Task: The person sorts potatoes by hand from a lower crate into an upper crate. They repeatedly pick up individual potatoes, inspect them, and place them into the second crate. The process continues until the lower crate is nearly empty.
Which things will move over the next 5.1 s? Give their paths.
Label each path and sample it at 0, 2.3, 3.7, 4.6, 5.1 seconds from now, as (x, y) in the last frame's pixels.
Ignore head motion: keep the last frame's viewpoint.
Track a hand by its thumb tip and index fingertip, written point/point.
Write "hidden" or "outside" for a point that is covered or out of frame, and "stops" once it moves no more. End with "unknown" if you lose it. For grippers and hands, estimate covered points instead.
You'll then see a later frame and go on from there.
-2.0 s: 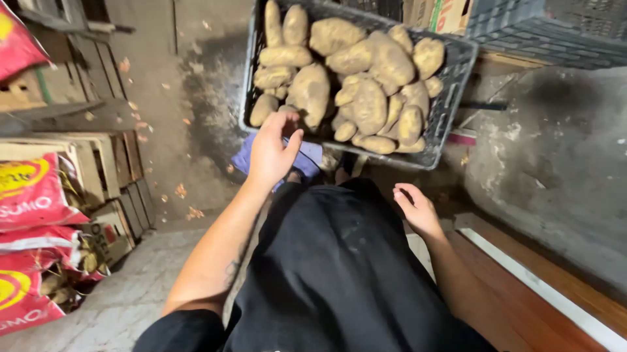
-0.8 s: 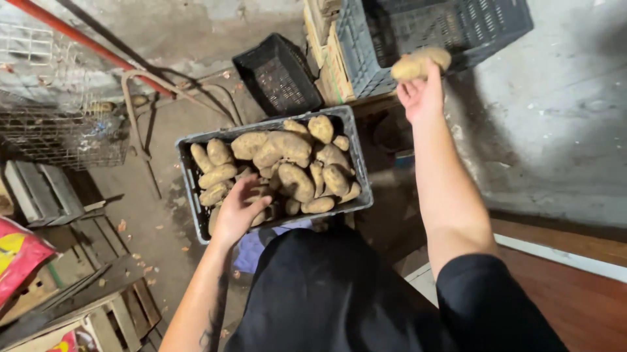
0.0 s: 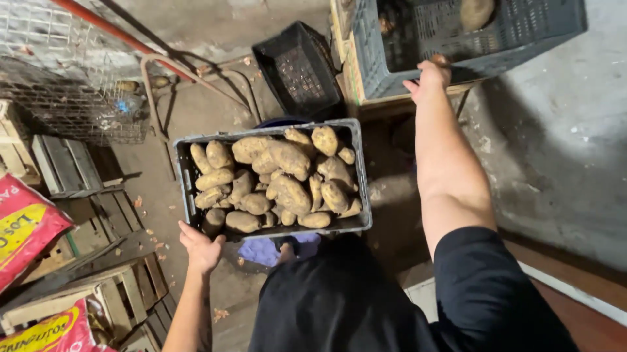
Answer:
slim oblong potato: (215, 179) (228, 147) (427, 9) stops
large dusty potato: (292, 194) (292, 194) (292, 194) (292, 194) (289, 212)
long thick potato: (290, 158) (290, 158) (293, 150) (320, 160) (334, 165)
left hand: (222, 238)/(179, 224) (214, 168)/(202, 148) (282, 171)/(270, 125) (258, 211)/(249, 189) (206, 208)/(203, 193)
right hand: (418, 66)/(430, 56) (356, 141)/(345, 135) (291, 170)/(288, 145) (285, 192)/(291, 169) (298, 215)/(287, 187)

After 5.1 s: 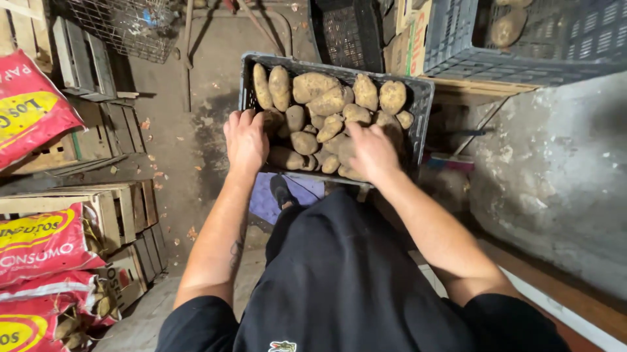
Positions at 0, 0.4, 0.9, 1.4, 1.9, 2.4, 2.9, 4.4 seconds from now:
large dusty potato: (351, 156) (486, 71) (562, 31) hidden hidden hidden hidden hidden
rough cracked potato: (269, 119) (277, 121) (287, 123) (346, 141) (425, 137) (494, 84) hidden hidden
left hand: (263, 134)/(264, 119) (262, 130)/(264, 113) (280, 142)/(266, 110) (331, 157)/(322, 104) (257, 154)/(253, 135) (303, 154)/(299, 135) (289, 162)/(284, 143) (330, 117)/(326, 94)
right hand: (352, 164)/(351, 133) (496, 78)/(505, 81) (402, 129)/(401, 109) (357, 147)/(361, 135) (440, 147)/(446, 143) (511, 94)/(504, 92) (431, 112)/(467, 105) (359, 136)/(367, 113)

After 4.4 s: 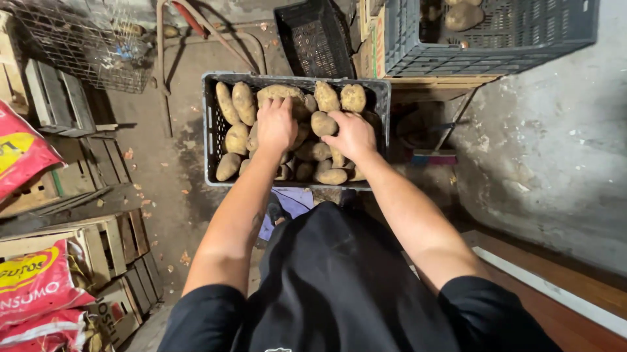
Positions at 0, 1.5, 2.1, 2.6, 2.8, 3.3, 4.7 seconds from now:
left hand: (295, 124)/(289, 102) (303, 144)/(295, 132) (339, 134)/(324, 116) (339, 146)/(341, 139) (349, 135)/(344, 122) (256, 146)/(253, 135) (318, 169)/(306, 146)
right hand: (324, 139)/(329, 117) (397, 63)/(410, 44) (361, 124)/(362, 126) (358, 132)/(364, 111) (332, 147)/(346, 119) (415, 67)/(426, 46) (371, 120)/(376, 108)

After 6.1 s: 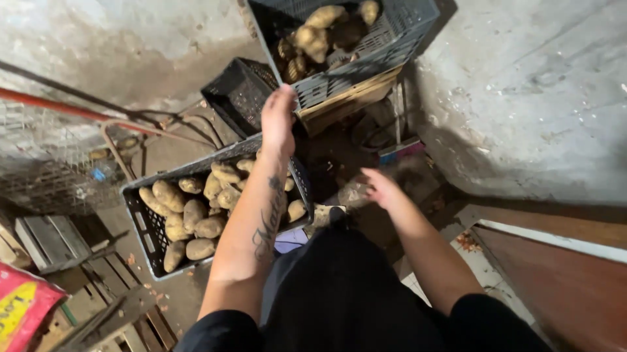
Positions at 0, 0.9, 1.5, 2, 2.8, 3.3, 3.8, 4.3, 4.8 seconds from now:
brown oblong potato: (201, 248) (201, 248) (201, 248) (201, 248) (207, 243) (211, 240) (217, 242) (231, 187) hidden
left hand: (289, 86)/(291, 92) (134, 294)/(121, 290) (124, 316)/(113, 313) (148, 292)/(139, 284) (193, 248)/(202, 245) (209, 250)/(216, 235) (212, 255)/(209, 237) (213, 196)/(199, 173) (185, 265)/(179, 257)
right hand: (360, 170)/(367, 172) (251, 201)/(257, 177) (214, 199)/(231, 190) (266, 113)/(295, 89) (209, 241)/(198, 219) (296, 102)/(308, 101) (251, 226)/(251, 210) (246, 199)/(243, 189) (234, 144)/(235, 124)

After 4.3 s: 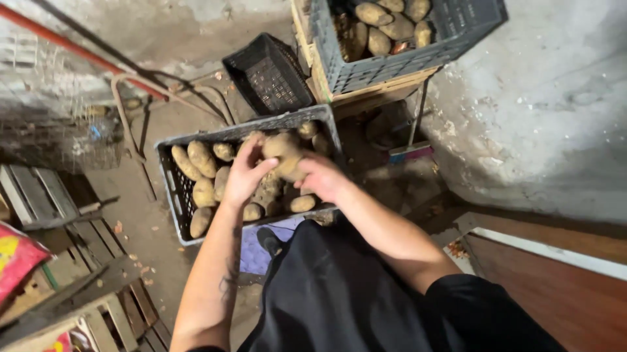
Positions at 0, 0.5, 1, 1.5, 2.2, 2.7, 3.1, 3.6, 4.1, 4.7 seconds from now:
left hand: (275, 159)/(259, 134) (223, 228)/(217, 220) (185, 241)/(178, 231) (207, 190)/(198, 179) (217, 192)/(197, 171) (360, 40)/outside (235, 174)/(216, 148) (171, 236)/(173, 233) (167, 312)/(165, 303) (170, 329)/(160, 319)
right hand: (295, 169)/(290, 159) (304, 109)/(305, 90) (234, 203)/(218, 191) (253, 189)/(239, 180) (248, 208)/(239, 187) (414, 64)/(421, 59) (434, 188)/(434, 198) (264, 143)/(261, 129) (192, 158)/(205, 141) (197, 165)/(207, 146)

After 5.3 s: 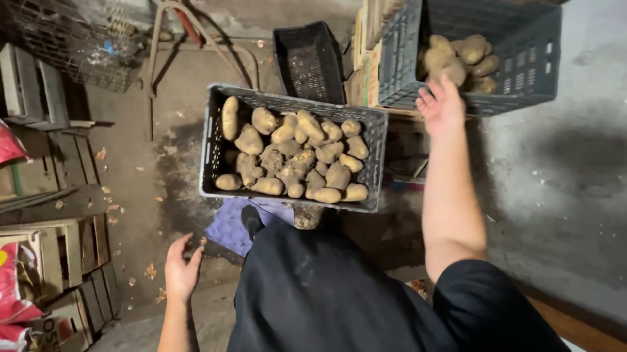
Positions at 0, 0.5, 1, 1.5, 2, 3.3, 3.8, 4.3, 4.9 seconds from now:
long narrow potato: (230, 117) (230, 117) (235, 115) (400, 96) hidden hidden hidden hidden hidden
big rough potato: hidden hidden hidden hidden hidden (362, 122) (459, 48) hidden hidden
left hand: (200, 249)/(191, 234) (198, 266)/(189, 258) (173, 317)/(170, 313) (171, 220)/(165, 209) (208, 177)/(203, 175) (213, 179)/(207, 178) (232, 184)/(196, 184) (202, 187)/(200, 188) (201, 185)/(190, 176)
right hand: (445, 76)/(430, 79) (267, 125)/(269, 116) (231, 120)/(241, 116) (403, 100)/(406, 107) (428, 106)/(443, 91) (389, 132)/(394, 133) (464, 71)/(480, 73) (380, 145)/(377, 151) (312, 134)/(317, 122)

